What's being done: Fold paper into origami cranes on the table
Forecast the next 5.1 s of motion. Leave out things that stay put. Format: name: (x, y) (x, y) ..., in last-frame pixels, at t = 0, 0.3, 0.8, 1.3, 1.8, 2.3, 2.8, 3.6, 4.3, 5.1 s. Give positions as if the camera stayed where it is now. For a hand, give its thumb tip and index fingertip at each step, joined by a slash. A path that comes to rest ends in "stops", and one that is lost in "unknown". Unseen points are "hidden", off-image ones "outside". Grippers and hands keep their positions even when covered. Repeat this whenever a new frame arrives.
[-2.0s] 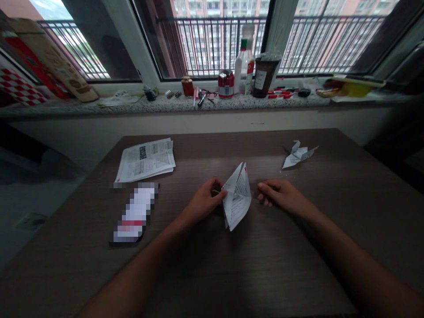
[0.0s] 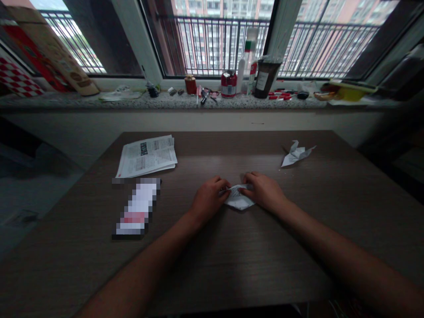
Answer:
left hand: (228, 191)/(231, 190) (231, 193)/(233, 190) (232, 193)/(233, 191) (230, 194)/(233, 194) (234, 199)/(234, 195) (234, 198)/(234, 191) (235, 200)/(234, 191) (235, 188)/(235, 186) stops
right hand: (241, 190)/(245, 185) (241, 190)/(242, 186) (247, 190)/(241, 189) (249, 194)/(241, 194) (246, 198)/(242, 199) (248, 198)/(242, 190) (252, 197)/(242, 191) (257, 187)/(251, 184) (259, 179)/(253, 179) (257, 180)/(253, 187)

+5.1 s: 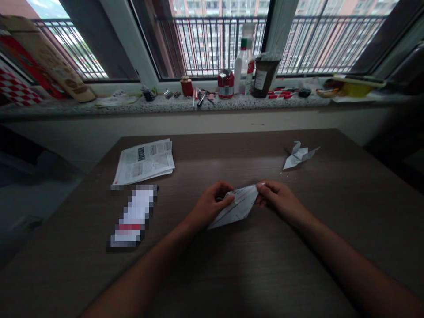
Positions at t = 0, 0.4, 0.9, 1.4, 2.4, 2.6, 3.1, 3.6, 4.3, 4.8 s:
diamond-shaped folded printed paper: (237, 205) (236, 202) (232, 204) (232, 204) (234, 203) (235, 203) (233, 201) (234, 201) (235, 197) (235, 195)
left hand: (236, 196)/(234, 194) (233, 195)/(233, 192) (230, 197)/(232, 192) (236, 226)/(239, 208) (232, 231)/(237, 208) (233, 231)/(237, 209) (234, 226)/(237, 206) (235, 223)/(236, 205) (233, 217)/(239, 202) (241, 224)/(240, 201)
right hand: (257, 186)/(253, 193) (256, 186)/(254, 193) (242, 208)/(232, 192) (242, 209)/(232, 195) (244, 208)/(238, 185) (246, 206)/(241, 183) (248, 209)/(239, 190) (246, 213)/(236, 199) (250, 204)/(241, 194) (243, 209)/(236, 186)

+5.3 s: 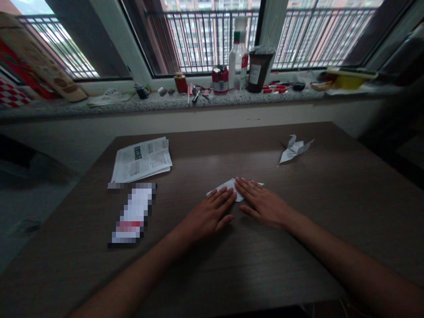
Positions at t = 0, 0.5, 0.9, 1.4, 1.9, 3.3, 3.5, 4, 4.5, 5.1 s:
left hand: (233, 218)/(237, 196) (233, 214)/(238, 196) (233, 213)/(236, 191) (231, 215)/(235, 191) (231, 209)/(235, 191) (234, 202)/(235, 199) (234, 203)/(235, 200) (233, 199)/(233, 198) (232, 197)/(232, 195) (230, 205)/(236, 199)
right hand: (241, 209)/(235, 184) (239, 201)/(235, 177) (236, 202)/(229, 181) (242, 198)/(236, 178) (248, 194)/(242, 174) (243, 203)/(238, 200) (244, 202)/(240, 201) (242, 198)/(240, 198) (242, 195)/(241, 196) (243, 200)/(239, 198)

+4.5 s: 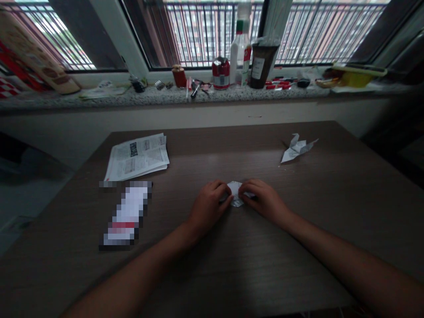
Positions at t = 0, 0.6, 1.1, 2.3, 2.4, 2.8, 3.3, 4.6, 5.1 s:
left hand: (231, 197)/(231, 196) (229, 206)/(235, 199) (228, 209)/(236, 200) (227, 230)/(241, 212) (227, 228)/(241, 210) (227, 229)/(241, 211) (232, 235)/(244, 217) (227, 214)/(235, 197) (228, 216)/(236, 199)
right hand: (241, 196)/(240, 197) (243, 201)/(239, 198) (246, 208)/(235, 199) (246, 207)/(234, 190) (247, 206)/(235, 189) (245, 200)/(238, 178) (246, 203)/(235, 186) (246, 207)/(236, 200) (242, 211)/(234, 204)

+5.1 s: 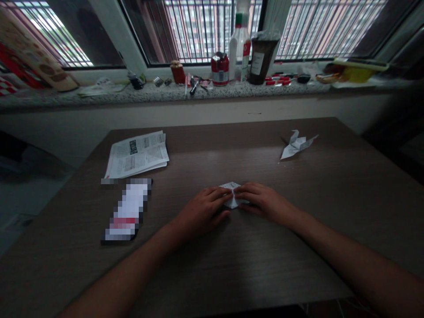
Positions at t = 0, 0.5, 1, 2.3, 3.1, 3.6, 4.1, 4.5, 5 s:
left hand: (228, 212)/(236, 196) (228, 206)/(233, 201) (228, 203)/(231, 201) (226, 205)/(232, 201) (226, 211)/(235, 199) (213, 210)/(228, 203) (219, 213)/(231, 210) (227, 225)/(239, 205) (227, 225)/(239, 206)
right hand: (242, 207)/(233, 200) (241, 207)/(235, 203) (240, 203)/(234, 201) (243, 203)/(233, 199) (243, 207)/(234, 200) (243, 209)/(235, 199) (241, 209)/(233, 188) stops

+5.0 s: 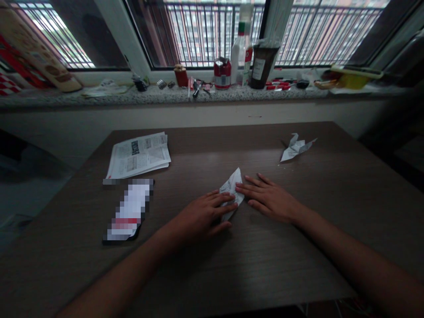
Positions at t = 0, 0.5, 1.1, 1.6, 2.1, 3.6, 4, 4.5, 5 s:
left hand: (228, 226)/(240, 207) (229, 225)/(239, 207) (233, 225)/(238, 200) (232, 226)/(239, 206) (231, 221)/(238, 204) (223, 203)/(227, 199) (221, 197)/(224, 195) (222, 199)/(228, 193) (226, 208)/(232, 200)
right hand: (249, 204)/(236, 189) (247, 201)/(237, 184) (249, 206)/(235, 191) (248, 208)/(236, 190) (248, 207)/(235, 193) (245, 200)/(238, 197) (248, 195)/(241, 193) (246, 188)/(239, 184) (245, 194)/(239, 188)

